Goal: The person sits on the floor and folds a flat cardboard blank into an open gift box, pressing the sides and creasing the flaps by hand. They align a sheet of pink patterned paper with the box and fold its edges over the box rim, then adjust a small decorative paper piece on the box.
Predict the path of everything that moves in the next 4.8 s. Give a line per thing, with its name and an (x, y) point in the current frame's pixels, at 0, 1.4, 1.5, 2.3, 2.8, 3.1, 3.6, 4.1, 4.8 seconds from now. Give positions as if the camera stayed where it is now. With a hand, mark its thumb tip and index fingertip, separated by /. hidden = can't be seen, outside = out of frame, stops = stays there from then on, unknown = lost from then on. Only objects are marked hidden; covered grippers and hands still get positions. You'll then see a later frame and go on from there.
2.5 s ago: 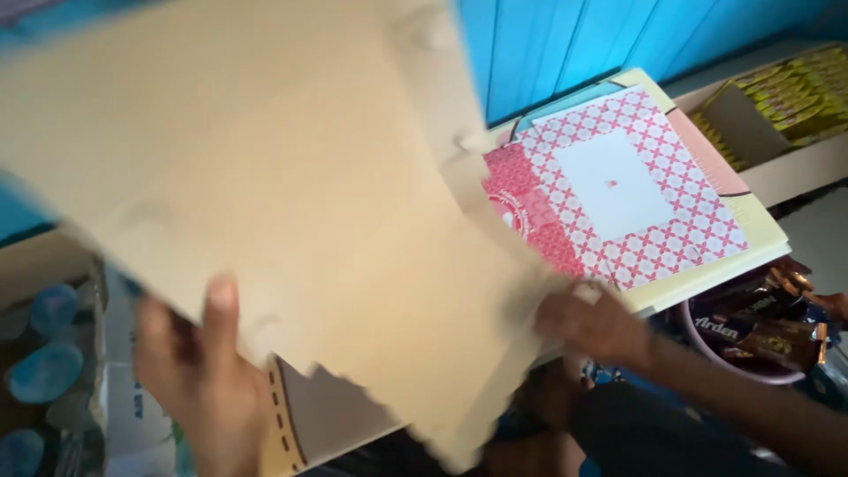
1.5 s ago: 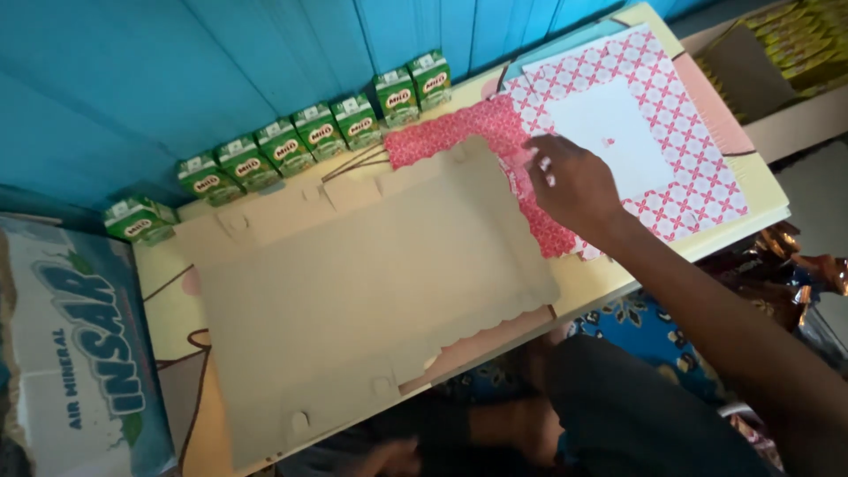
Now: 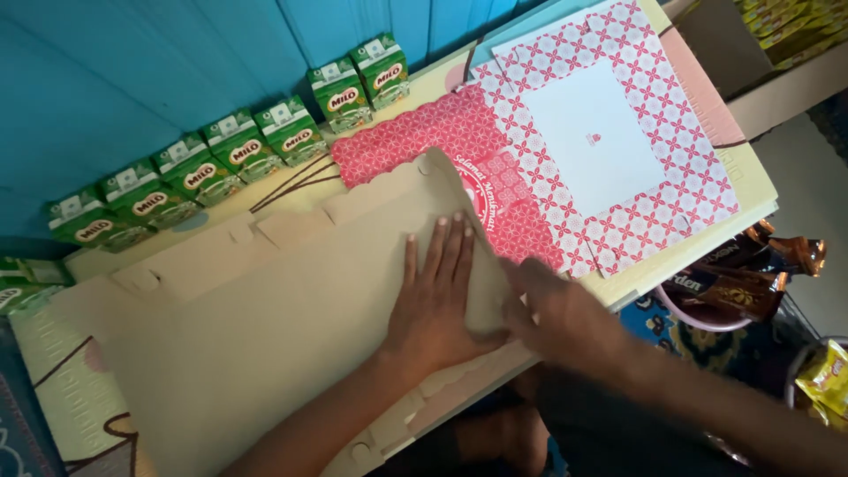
flat cardboard gift box blank: (294, 331) (299, 330) (297, 330) (300, 331) (298, 328) (302, 327) (298, 327) (307, 324) (310, 323)
left hand: (504, 341)/(472, 232) (498, 321)/(455, 211) stops
right hand: (501, 297)/(502, 274) (520, 304)/(529, 298) (535, 309)/(540, 304) (551, 343)/(547, 321) (545, 337)/(538, 315) (540, 311)/(554, 307) (511, 322)/(520, 312) (507, 277)/(519, 270) (462, 183)/(484, 185)

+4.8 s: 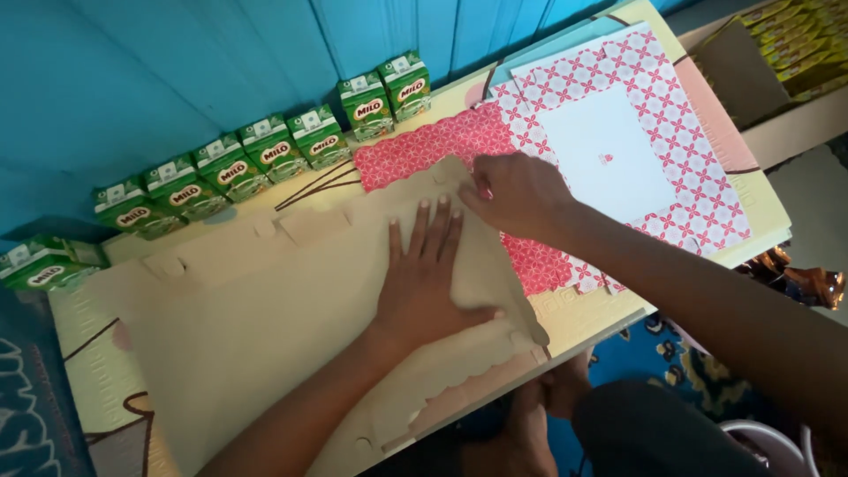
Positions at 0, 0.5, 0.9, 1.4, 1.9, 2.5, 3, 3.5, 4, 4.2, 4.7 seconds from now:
left hand: (496, 318)/(460, 218) (497, 316)/(461, 215) (500, 319)/(461, 217) (499, 318)/(505, 238) (502, 315)/(502, 248) (500, 313)/(500, 247) (499, 314)/(499, 248) (498, 314)/(500, 247) (496, 316)/(500, 250) (491, 317)/(496, 253) (497, 309)/(493, 292)
right hand: (467, 188)/(488, 191) (446, 183)/(460, 182) (472, 173)/(484, 169) (568, 339)/(546, 323) (556, 335)/(542, 308) (547, 323)/(534, 305) (546, 323)/(536, 310) (541, 316)/(532, 306) (549, 350)/(539, 324) (535, 362)/(521, 329) (515, 344)/(503, 325)

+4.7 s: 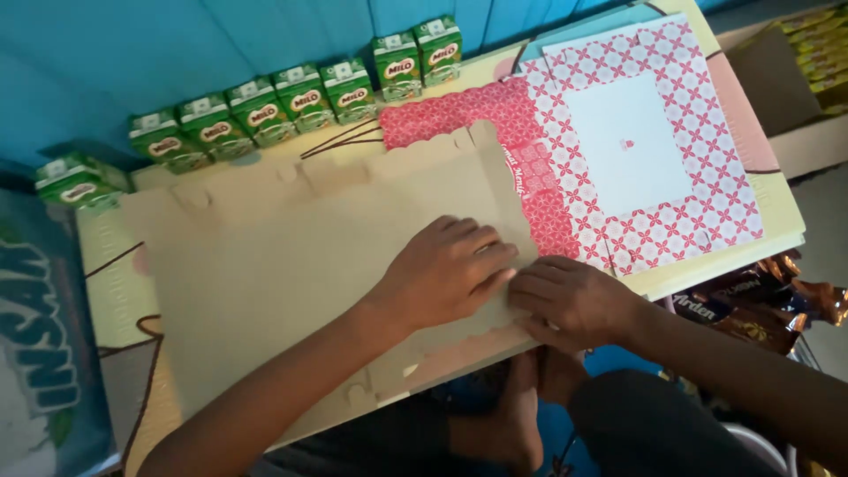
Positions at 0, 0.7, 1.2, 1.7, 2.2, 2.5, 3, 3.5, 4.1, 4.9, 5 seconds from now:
flat cardboard gift box blank: (338, 272) (347, 279) (349, 280) (347, 277) (348, 276) (351, 273) (349, 258) (353, 263) stops
left hand: (510, 276)/(508, 260) (439, 335)/(435, 320) (435, 327)/(435, 317) (435, 325)/(432, 319) (436, 324)/(432, 316) (434, 325)/(437, 314) (434, 233)/(438, 211) (452, 207)/(454, 173) stops
right hand: (522, 315)/(513, 295) (517, 302)/(513, 291) (511, 297)/(513, 287) (489, 305)/(487, 299) (478, 307)/(479, 301) (476, 315)/(482, 302) (463, 313)/(470, 301) (458, 313)/(464, 302) (440, 325)/(443, 313) (460, 313)/(467, 302) (464, 318)/(470, 305)

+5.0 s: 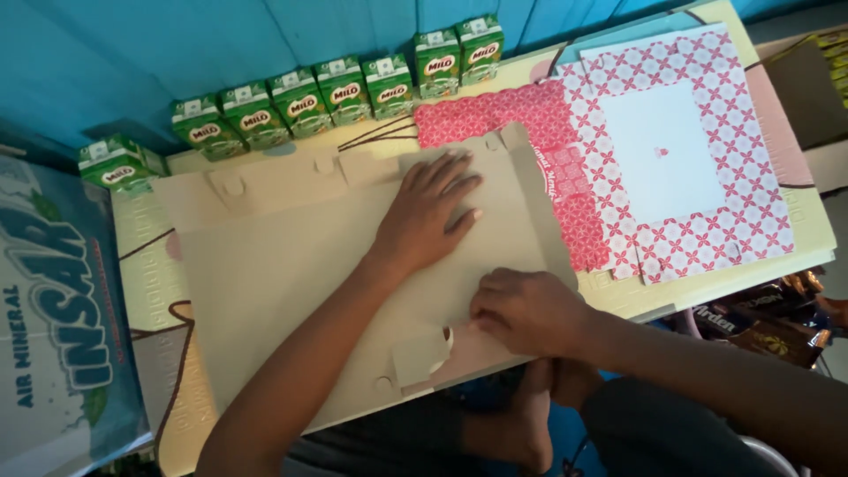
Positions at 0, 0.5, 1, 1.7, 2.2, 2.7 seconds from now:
right hand: (480, 325)/(487, 313) (494, 321)/(504, 308) (513, 313)/(522, 303) (526, 315)/(541, 305) (532, 315)/(545, 304) (539, 310)/(551, 298)

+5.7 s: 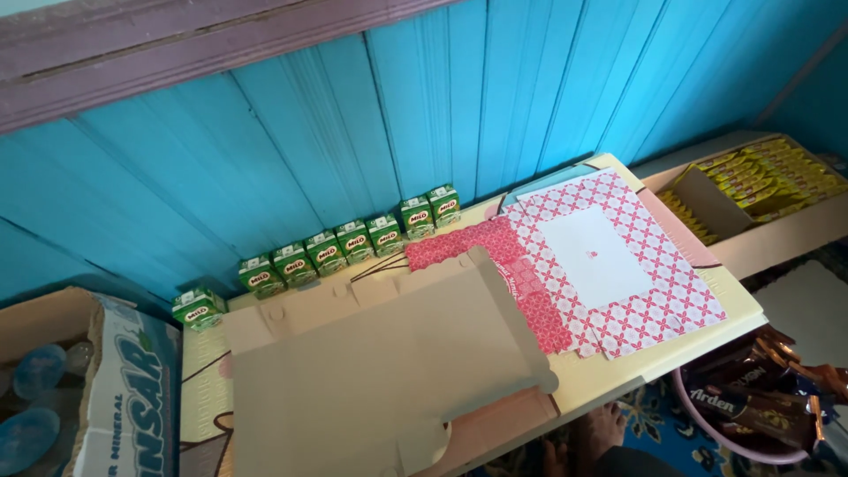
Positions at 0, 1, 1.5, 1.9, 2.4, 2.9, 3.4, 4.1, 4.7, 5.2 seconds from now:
flat cardboard gift box blank: (384, 371) (384, 371) (384, 371) (384, 371) (387, 389) stops

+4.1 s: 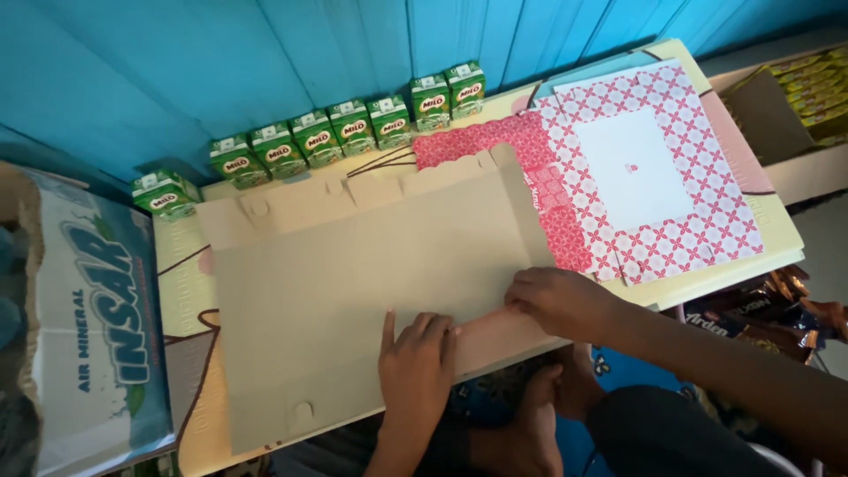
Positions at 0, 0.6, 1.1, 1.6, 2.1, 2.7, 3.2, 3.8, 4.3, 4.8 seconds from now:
left hand: (454, 334)/(447, 326) (453, 337)/(447, 327) (453, 338)/(448, 335) (449, 341)/(444, 331) (430, 392)/(412, 339) (415, 391)/(394, 340) (407, 373)/(402, 360) (409, 341)/(399, 328) (431, 352)/(379, 294) (432, 350)/(381, 293)
right hand: (522, 308)/(514, 304) (516, 314)/(512, 310) (520, 318)/(515, 317) (520, 310)/(508, 305) (518, 322)/(501, 305) (476, 330)/(450, 316) (480, 336)/(458, 319) (446, 345)/(440, 317) (434, 339)/(438, 330) (433, 338)/(435, 324)

